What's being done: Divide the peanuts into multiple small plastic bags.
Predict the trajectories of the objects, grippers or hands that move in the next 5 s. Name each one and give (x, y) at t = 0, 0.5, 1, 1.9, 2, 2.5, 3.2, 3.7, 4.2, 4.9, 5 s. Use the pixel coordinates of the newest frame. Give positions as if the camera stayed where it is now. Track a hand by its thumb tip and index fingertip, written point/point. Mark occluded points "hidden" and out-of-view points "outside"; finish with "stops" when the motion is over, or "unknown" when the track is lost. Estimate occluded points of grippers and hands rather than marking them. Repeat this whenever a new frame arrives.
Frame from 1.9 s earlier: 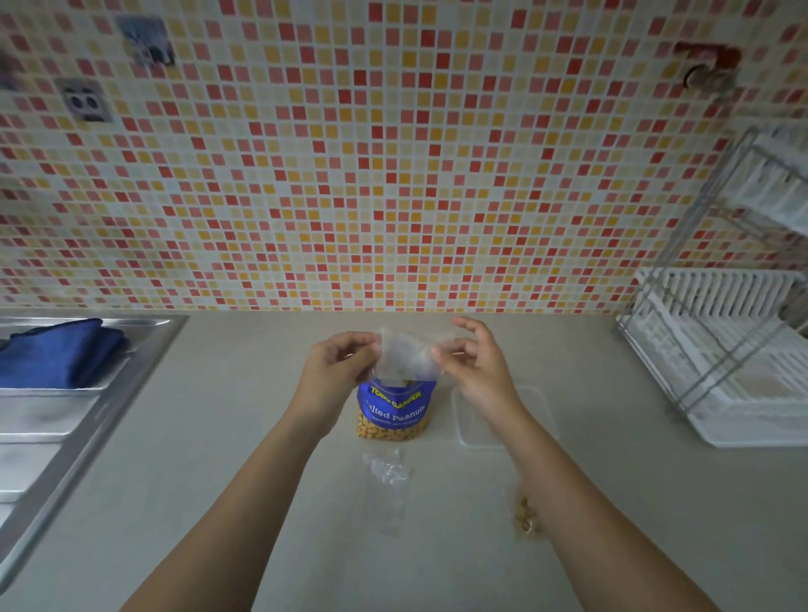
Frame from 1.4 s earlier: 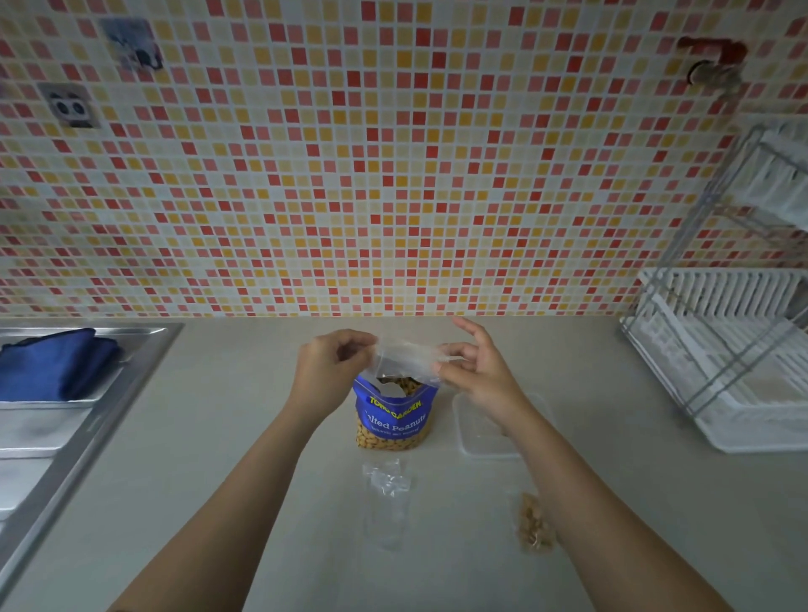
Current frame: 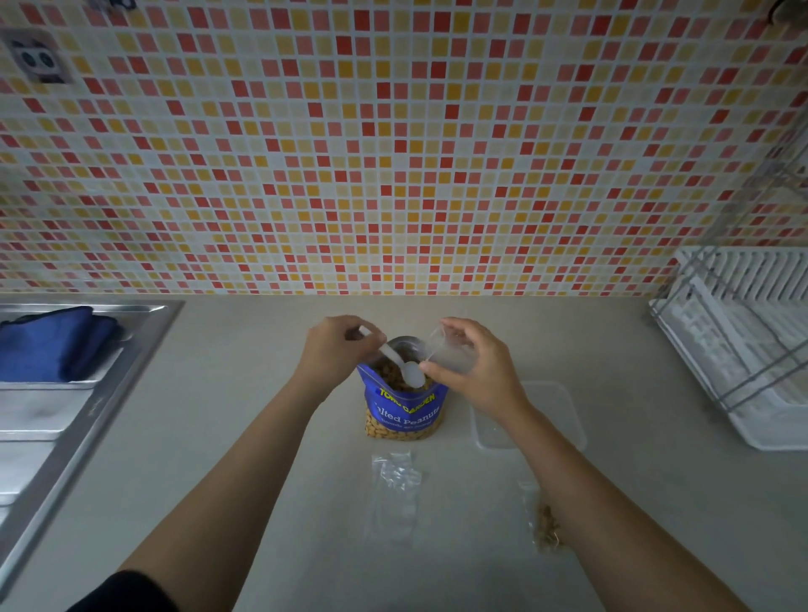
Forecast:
white plastic spoon: (395, 360) (381, 368) (391, 372) (359, 354) (355, 347) (376, 321) (391, 358) (394, 365) (369, 357) (390, 316) (395, 309)
small clear zip bag: (449, 352) (455, 365) (456, 368) (447, 360) (436, 359) (427, 356) (461, 371) (465, 374) (462, 357) (424, 350) (431, 346)
left hand: (375, 333)/(378, 335) (364, 342)/(369, 359) (371, 347)/(379, 359) (324, 332)/(332, 341) (318, 324)/(326, 332) (355, 289)/(359, 300) (378, 332)/(378, 339) (366, 342)/(374, 352) (333, 336)/(341, 344) (386, 287)/(383, 297) (382, 282)/(379, 288)
right hand: (423, 366)/(439, 323) (433, 376)/(444, 348) (434, 377)/(444, 348) (423, 378)/(440, 338) (418, 377)/(434, 338) (399, 365)/(417, 333) (435, 367)/(449, 344) (438, 371)/(453, 350) (437, 365)/(455, 332) (398, 354)/(421, 320) (403, 351)/(426, 319)

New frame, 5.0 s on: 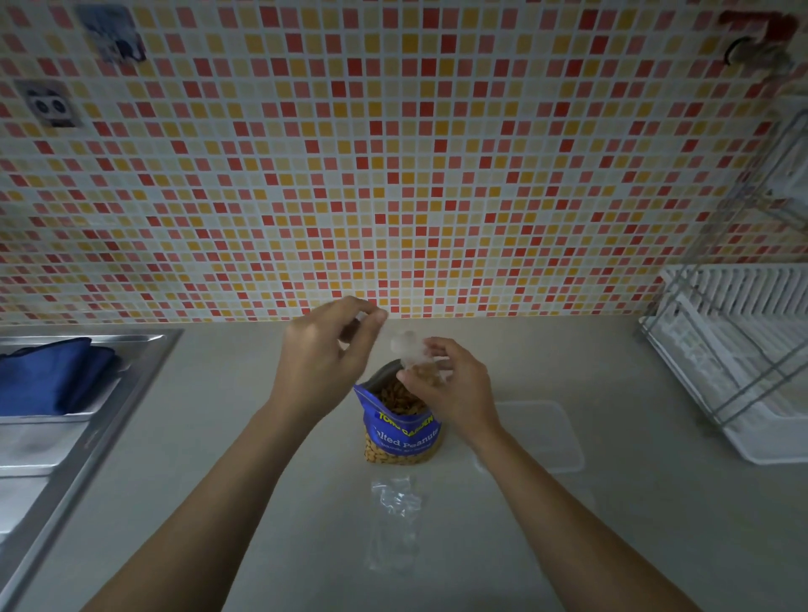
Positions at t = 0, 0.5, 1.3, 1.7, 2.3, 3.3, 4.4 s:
white plastic spoon: (391, 333) (378, 400) stops
small clear zip bag: (427, 368) (447, 390) (489, 510) (508, 540) hidden (508, 539) (508, 539)
small clear zip bag: (396, 522) (396, 522) (396, 522) (396, 522) (396, 522) (435, 539) (444, 455)
left hand: (378, 308)/(375, 313) (365, 372)/(348, 369) (484, 529)/(489, 528) (501, 555)/(484, 523) (422, 541)/(421, 511) (384, 529)/(377, 510) (423, 447)/(436, 441)
right hand: (399, 373)/(422, 341) (435, 365)/(457, 363) (532, 490)/(530, 480) (553, 555)/(546, 521) (482, 532)/(475, 506) (437, 494)/(434, 478) (447, 451)/(455, 397)

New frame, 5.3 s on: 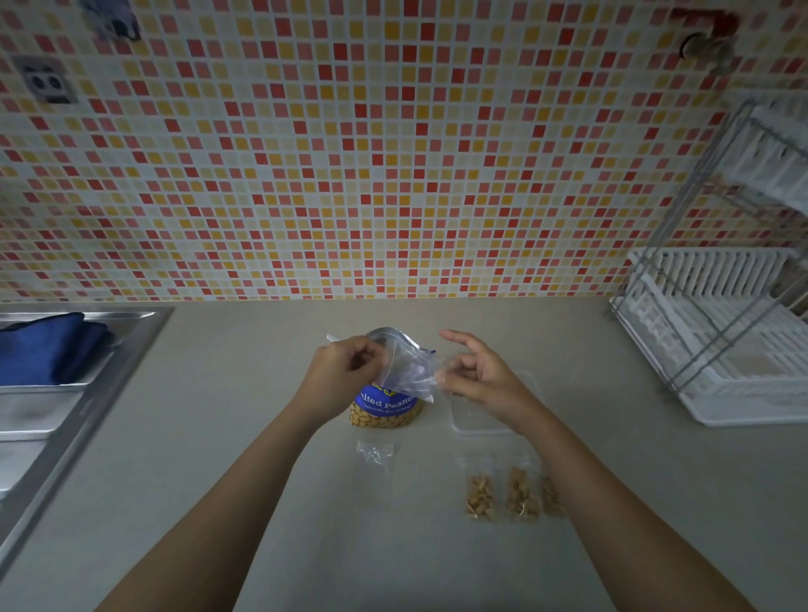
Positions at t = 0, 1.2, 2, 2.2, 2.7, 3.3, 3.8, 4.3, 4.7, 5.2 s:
white plastic spoon: (333, 339) (333, 339) (348, 341) (351, 341) (359, 341) (367, 344) (348, 319) (355, 258) (371, 338) (376, 342)
small clear zip bag: (409, 372) (405, 324) (408, 326) (415, 331) (421, 334) (423, 332) (406, 329) (406, 308) (429, 339) (429, 339)
left hand: (379, 356)/(386, 359) (372, 316)/(370, 310) (384, 326)/(382, 328) (370, 318)/(366, 330) (335, 317)/(340, 327) (331, 329)/(341, 338) (304, 304)/(315, 310) (329, 244)/(335, 253) (360, 314)/(358, 327) (367, 328)/(372, 338)
right hand: (435, 381)/(437, 334) (391, 353)/(404, 317) (404, 357)/(414, 339) (406, 358)/(415, 340) (409, 358)/(416, 340) (410, 355)/(419, 337) (392, 359)/(409, 328) (386, 327)/(405, 305) (411, 352)/(427, 337) (413, 349)/(424, 336)

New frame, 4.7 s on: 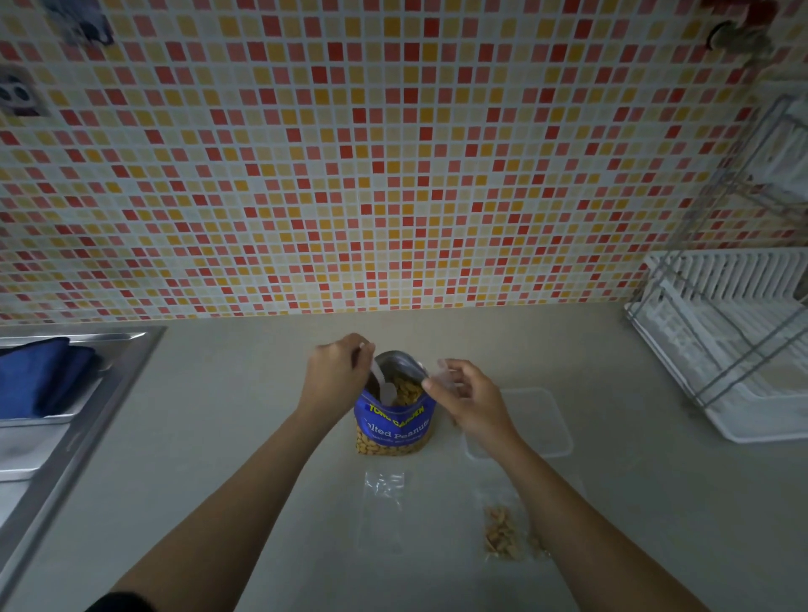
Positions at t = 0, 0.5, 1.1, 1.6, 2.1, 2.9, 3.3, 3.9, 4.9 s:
white plastic spoon: (380, 377) (385, 380) (384, 382) (372, 383) (348, 356) (356, 326) (372, 399) stops
small clear zip bag: (448, 385) (448, 387) (450, 387) (453, 385) (431, 378) (427, 375) (453, 413) (447, 495) (459, 533)
left hand: (365, 341)/(363, 355) (373, 355)/(379, 365) (363, 358)/(372, 370) (335, 361)/(345, 368) (302, 333)/(311, 337) (330, 297)/(338, 306) (366, 384)/(367, 367) (447, 514)/(445, 527) (389, 514)/(392, 491)
right hand: (423, 382)/(438, 363) (425, 381)/(435, 363) (426, 379)/(439, 362) (425, 383)/(439, 362) (407, 395)/(424, 355) (404, 377)/(428, 358) (432, 391)/(458, 390) (504, 478)/(501, 468) (472, 523)/(457, 496)

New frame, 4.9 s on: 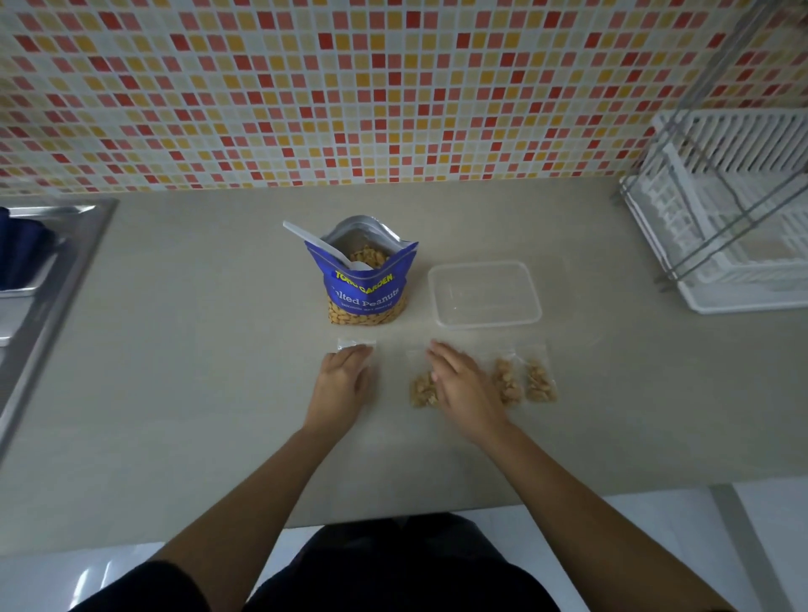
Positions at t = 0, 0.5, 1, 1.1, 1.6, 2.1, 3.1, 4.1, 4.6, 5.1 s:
white plastic spoon: (324, 246) (324, 246) (324, 246) (324, 246) (324, 246) (324, 246) (324, 246) (339, 244) (341, 240) (311, 232)
small clear zip bag: (357, 352) (350, 361) (354, 324) (356, 307) (369, 227) (362, 217) (378, 209) (395, 224) (400, 225) (396, 215)
left hand: (359, 372)/(363, 353) (337, 355)/(347, 341) (342, 300)/(353, 305) (342, 275)/(356, 290) (344, 224)/(352, 226) (323, 199)/(337, 200) (335, 195)/(340, 197) (329, 222)/(332, 234) (322, 229)/(331, 237) (281, 219)/(288, 225)
right hand: (436, 377)/(425, 357) (373, 351)/(373, 343) (373, 300)/(386, 278) (376, 283)/(386, 255) (393, 249)/(410, 208) (402, 225)/(415, 179) (363, 244)/(378, 199) (385, 247)/(400, 230) (388, 246)/(403, 229) (381, 252)/(401, 217)

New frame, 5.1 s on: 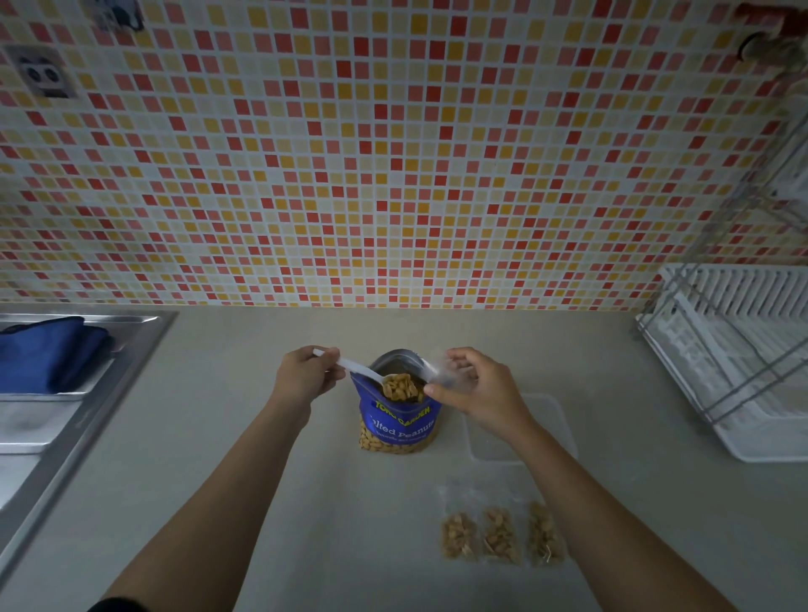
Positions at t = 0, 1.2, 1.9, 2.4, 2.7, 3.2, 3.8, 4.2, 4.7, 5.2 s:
white plastic spoon: (362, 370) (390, 327) (388, 382) (369, 372) (361, 368) (355, 340) (375, 357) (367, 371) stops
small clear zip bag: (452, 374) (426, 363) (446, 375) (453, 376) (451, 374) (432, 378) (449, 377) (449, 416) (419, 518) (423, 526)
left hand: (331, 350)/(336, 355) (378, 305)/(382, 307) (372, 356)/(377, 372) (336, 346)/(341, 356) (328, 345)/(336, 355) (314, 317)/(319, 320) (352, 329)/(354, 340) (411, 430)/(413, 405) (416, 539)/(411, 551) (423, 550)/(422, 520)
right hand: (425, 390)/(442, 356) (398, 363)/(418, 340) (424, 377)/(441, 355) (428, 374)/(448, 351) (423, 380)/(442, 352) (413, 390)/(433, 356) (420, 373)/(447, 354) (431, 400)/(459, 393) (463, 511)/(461, 489) (463, 555)/(457, 522)

